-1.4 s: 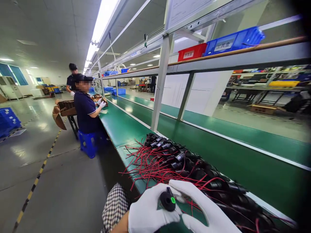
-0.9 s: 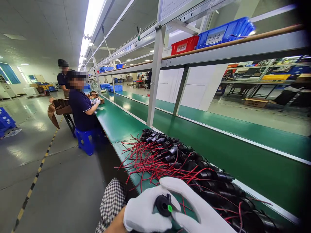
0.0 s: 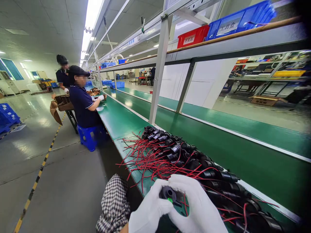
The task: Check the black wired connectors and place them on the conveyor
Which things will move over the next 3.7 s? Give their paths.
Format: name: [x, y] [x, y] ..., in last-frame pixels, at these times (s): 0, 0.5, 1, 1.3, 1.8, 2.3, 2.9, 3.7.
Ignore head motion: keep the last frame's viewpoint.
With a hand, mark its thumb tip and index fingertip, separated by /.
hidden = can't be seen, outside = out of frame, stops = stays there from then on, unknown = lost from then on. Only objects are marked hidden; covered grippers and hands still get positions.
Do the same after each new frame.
black connector with red wire: [169, 195] [169, 198] [176, 186] [173, 189] [175, 193] [175, 201] [184, 202] [169, 187]
left hand: [172, 208]/[176, 192] [168, 204]/[170, 189] [168, 184]/[191, 204] [166, 181]/[189, 208] [170, 198]/[185, 205] [178, 210]/[175, 190] [181, 213]/[175, 188] [162, 185]/[172, 202]
right hand: [173, 199]/[169, 186] [170, 199]/[168, 190] [174, 176]/[166, 190] [177, 178]/[187, 208] [174, 184]/[161, 184] [178, 212]/[161, 189] [193, 217]/[162, 184] [173, 200]/[154, 176]

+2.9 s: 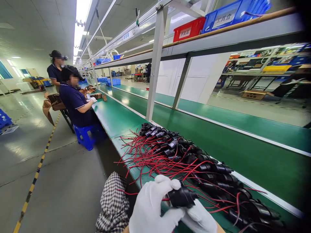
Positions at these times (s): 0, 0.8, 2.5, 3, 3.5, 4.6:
black connector with red wire: [182, 197] [166, 183] hidden hidden [110, 156] [151, 195]
black connector with red wire: hidden hidden [141, 126] [141, 133] [139, 144] [166, 192]
left hand: [179, 208]/[173, 184] [160, 182]/[170, 198] unknown
right hand: [191, 212]/[160, 181] [171, 196]/[151, 173] [140, 125]/[141, 125] unknown

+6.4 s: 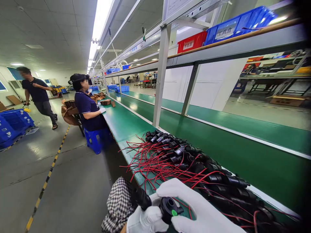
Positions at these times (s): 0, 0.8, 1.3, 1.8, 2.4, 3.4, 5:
black connector with red wire: [141, 198] [140, 193] [142, 194] [140, 190] [141, 189] hidden hidden
black connector with red wire: [169, 209] [161, 198] [163, 193] [160, 186] [171, 176] [172, 195] [158, 188]
left hand: [158, 210]/[166, 186] [155, 203]/[170, 199] [157, 199]/[164, 208] [157, 193]/[170, 196] [158, 191]/[173, 200] [170, 211]/[183, 198] unknown
right hand: [181, 225]/[157, 200] [178, 229]/[156, 189] [167, 202]/[158, 195] [161, 192]/[158, 191] [172, 169]/[161, 183] [175, 215]/[163, 197] [167, 205]/[151, 185]

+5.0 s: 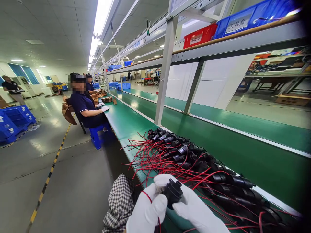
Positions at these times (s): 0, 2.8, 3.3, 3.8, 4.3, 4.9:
black connector with red wire: hidden hidden [172, 169] [192, 184] [202, 200] [195, 189]
black connector with red wire: [173, 192] [255, 160] [220, 139] stops
right hand: [172, 205]/[155, 184] [251, 162]/[258, 164] [183, 182]/[177, 180] [191, 193]/[179, 178] [202, 230]/[183, 205] [187, 199]/[181, 181]

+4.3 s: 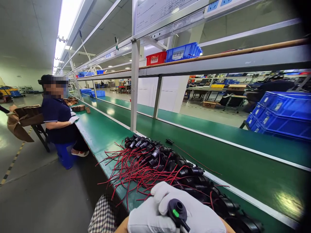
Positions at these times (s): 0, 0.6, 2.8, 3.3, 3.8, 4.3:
black connector with red wire: [177, 212] [169, 197] hidden [191, 150] stops
black connector with red wire: hidden hidden hidden [165, 146] [153, 170] [168, 199]
left hand: outside/[191, 221] [170, 198]/[162, 192] unknown
right hand: outside/[162, 218] [165, 207]/[158, 189] [175, 148]/[179, 148] [162, 147]/[169, 145] [162, 175]/[156, 168] [167, 206]/[167, 185]

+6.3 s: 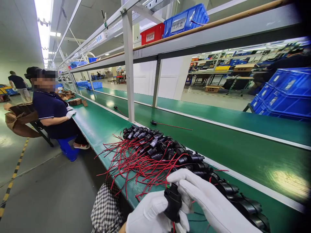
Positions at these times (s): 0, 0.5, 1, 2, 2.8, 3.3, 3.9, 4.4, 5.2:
black connector with red wire: [173, 202] [167, 195] [174, 189] [171, 192] [171, 189] [180, 196] [171, 187] [147, 165] [155, 175]
left hand: [164, 199]/[184, 211] [169, 207]/[177, 188] [158, 193]/[163, 186] [165, 196]/[158, 194] [168, 202]/[163, 197] [156, 199]/[162, 199] [165, 199]/[173, 172] [139, 157]/[150, 166] [150, 168]/[157, 176]
right hand: [181, 178]/[172, 187] [173, 199]/[163, 176] [174, 191]/[165, 175] [167, 199]/[159, 181] [168, 181]/[156, 188] [184, 180]/[167, 202] [173, 170]/[180, 206] [157, 197]/[157, 211] [163, 187]/[165, 194]

